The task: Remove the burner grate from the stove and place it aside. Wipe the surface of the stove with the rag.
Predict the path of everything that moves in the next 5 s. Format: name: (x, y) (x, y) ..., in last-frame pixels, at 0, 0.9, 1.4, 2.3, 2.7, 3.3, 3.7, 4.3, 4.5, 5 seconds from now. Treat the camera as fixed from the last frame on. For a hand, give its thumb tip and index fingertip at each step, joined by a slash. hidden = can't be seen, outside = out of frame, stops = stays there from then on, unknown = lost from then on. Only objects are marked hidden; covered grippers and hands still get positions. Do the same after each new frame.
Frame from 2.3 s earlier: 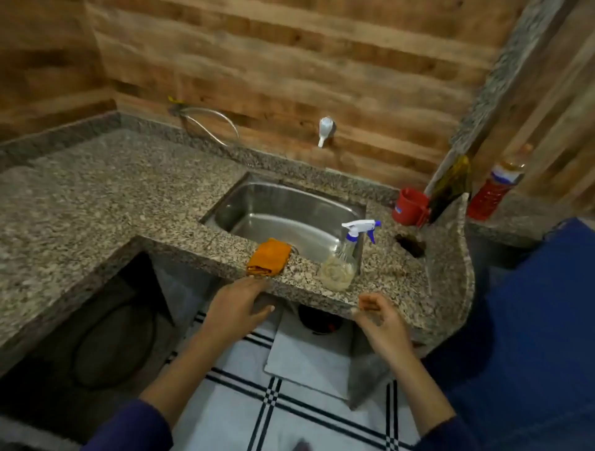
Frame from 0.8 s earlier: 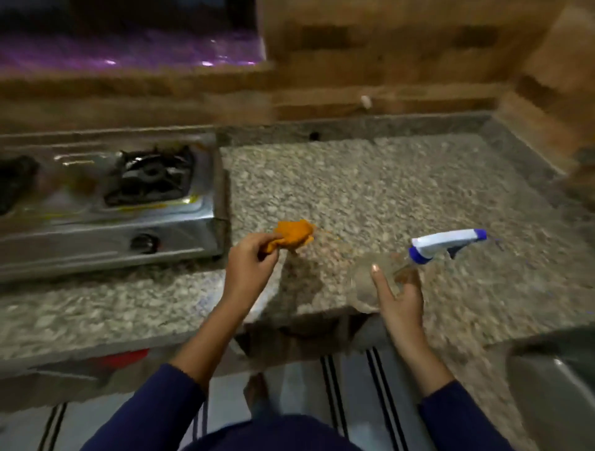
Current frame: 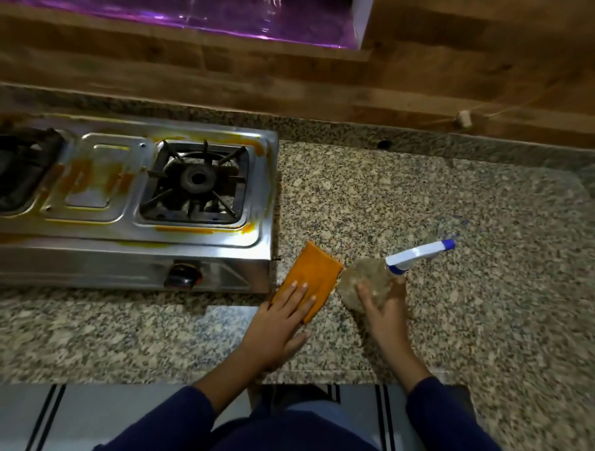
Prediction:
black square burner grate: (20, 169) (20, 169) outside outside outside outside outside outside outside hidden
black square burner grate: (196, 182) (196, 182) (201, 181) (151, 139) (7, 136) outside outside outside outside outside
left hand: (310, 330)/(312, 296) (121, 258)/(123, 242) outside outside outside outside outside outside outside outside
right hand: (359, 283)/(382, 266) (226, 202)/(237, 198) (228, 201)/(236, 202) (163, 166)/(171, 164) (7, 154)/(4, 154) outside outside outside outside (70, 262)/(70, 241)

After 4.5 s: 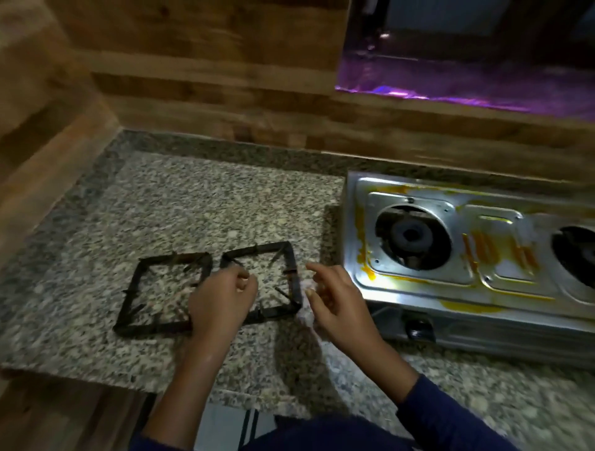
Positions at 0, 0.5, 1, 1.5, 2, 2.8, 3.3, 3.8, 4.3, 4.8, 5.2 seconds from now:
orange rag: outside outside outside outside outside outside (506, 280) outside (552, 209) (495, 208) (507, 252)
left hand: (254, 271)/(247, 280) (574, 350)/(570, 338) outside outside (581, 368)/(587, 339) (567, 377)/(562, 333) outside outside/(590, 283) outside outside outside/(586, 326)
right hand: (310, 290)/(305, 264) outside outside outside outside outside (549, 311)/(525, 281) outside (589, 197)/(578, 184) (523, 214)/(504, 194) (531, 256)/(518, 232)

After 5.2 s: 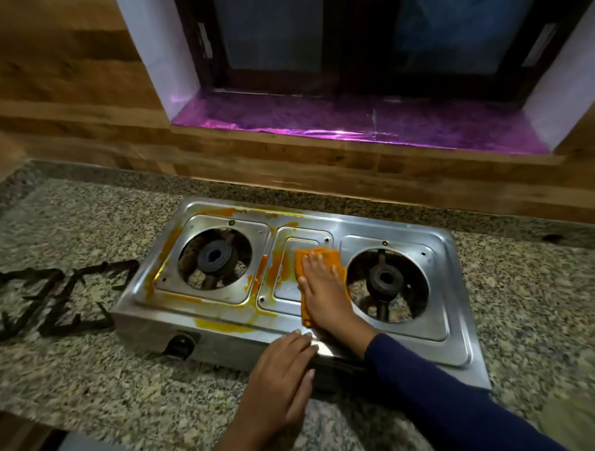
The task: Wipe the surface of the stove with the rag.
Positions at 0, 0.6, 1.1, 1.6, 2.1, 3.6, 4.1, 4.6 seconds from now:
orange rag: (316, 272) (278, 211) (248, 270) (213, 295) (154, 261) (158, 299) (250, 203) (181, 200)
left hand: (311, 370)/(316, 346) (269, 380)/(281, 348) (240, 364)/(253, 338) (116, 310)/(114, 290) (82, 296)/(107, 288) (128, 247)/(141, 241) (144, 263)/(148, 245) (141, 265)/(149, 245)
right hand: (302, 276)/(304, 252) (263, 217)/(275, 198) (253, 283)/(242, 265) (195, 307)/(208, 277) (127, 268)/(149, 242) (171, 285)/(179, 281) (253, 204)/(269, 192) (155, 210)/(168, 195)

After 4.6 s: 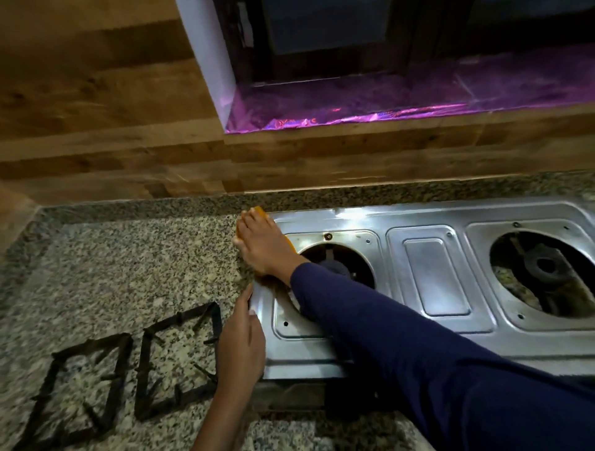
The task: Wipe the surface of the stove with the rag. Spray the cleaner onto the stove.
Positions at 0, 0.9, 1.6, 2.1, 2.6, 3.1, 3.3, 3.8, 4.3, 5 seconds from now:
orange rag: (264, 221) (253, 274) (414, 311) (397, 327) outside outside outside outside stops
clear spray bottle with white and blue nozzle: hidden hidden hidden outside outside outside outside outside outside (556, 445)
left hand: (253, 311)/(251, 285) (189, 328)/(201, 313) (250, 344)/(246, 320) (333, 326)/(307, 303) outside/(594, 334) outside outside outside outside/(591, 326) (457, 382)/(425, 335)
right hand: (237, 239)/(241, 218) (239, 302)/(242, 270) (400, 338)/(402, 302) (407, 366)/(388, 328) outside outside outside outside outside (577, 427)/(582, 436)

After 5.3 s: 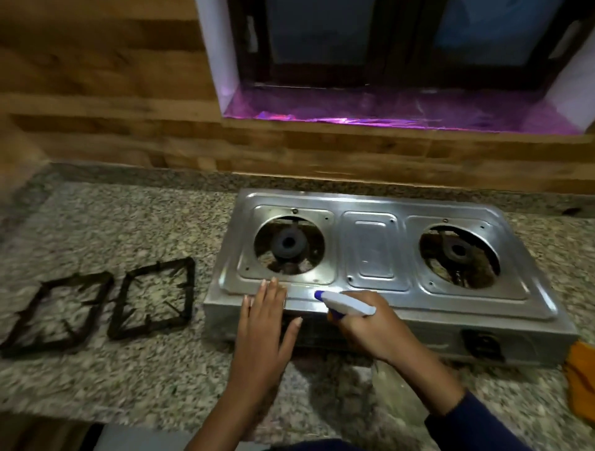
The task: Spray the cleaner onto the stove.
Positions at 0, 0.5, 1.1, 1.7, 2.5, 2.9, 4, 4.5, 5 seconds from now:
orange rag: (582, 381) (582, 381) (582, 381) (582, 381) (582, 381) (582, 381) (582, 381) (582, 381) (586, 364)
clear spray bottle with white and blue nozzle: (390, 372) (333, 358) (360, 334) (446, 371) (563, 429) outside outside outside outside
left hand: (297, 316)/(284, 287) (226, 318)/(206, 288) (253, 283)/(236, 257) (342, 303)/(329, 279) (440, 294)/(414, 263) (442, 285)/(410, 259) (540, 303)/(507, 268) (539, 307)/(511, 277) (432, 285)/(398, 262)
right hand: (341, 322)/(347, 324) (274, 298)/(266, 307) (325, 267)/(328, 272) (430, 298)/(426, 298) (570, 355)/(562, 356) outside outside outside (591, 355)/(593, 346)

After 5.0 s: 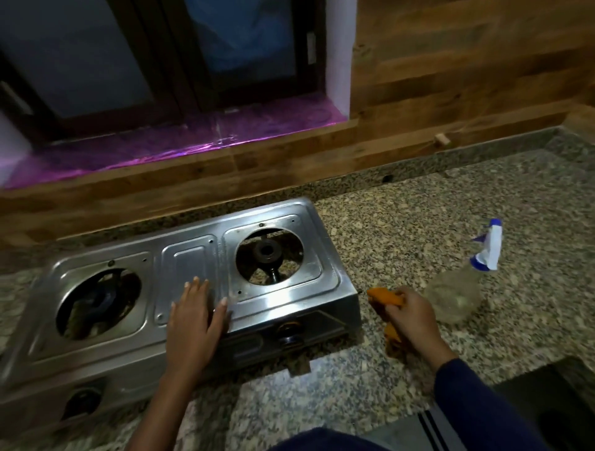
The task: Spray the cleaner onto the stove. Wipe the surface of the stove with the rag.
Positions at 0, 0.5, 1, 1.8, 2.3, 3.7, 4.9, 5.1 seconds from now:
orange rag: (389, 314) (321, 277) (214, 296) (307, 250) (261, 208) (157, 233) (140, 318) (189, 297)
left hand: (224, 300)/(207, 285) (199, 309)/(190, 293) (150, 295)/(174, 282) (210, 285)/(197, 268) (214, 284)/(200, 266) (116, 347)/(132, 325) (9, 357)/(18, 335) (1, 360)/(14, 335)
right hand: (390, 305)/(392, 297) (340, 246)/(340, 232) (193, 322)/(209, 296) (301, 245)/(311, 225) (249, 207)/(256, 197) (141, 247)/(151, 227) (132, 339)/(148, 307) (175, 311)/(205, 283)

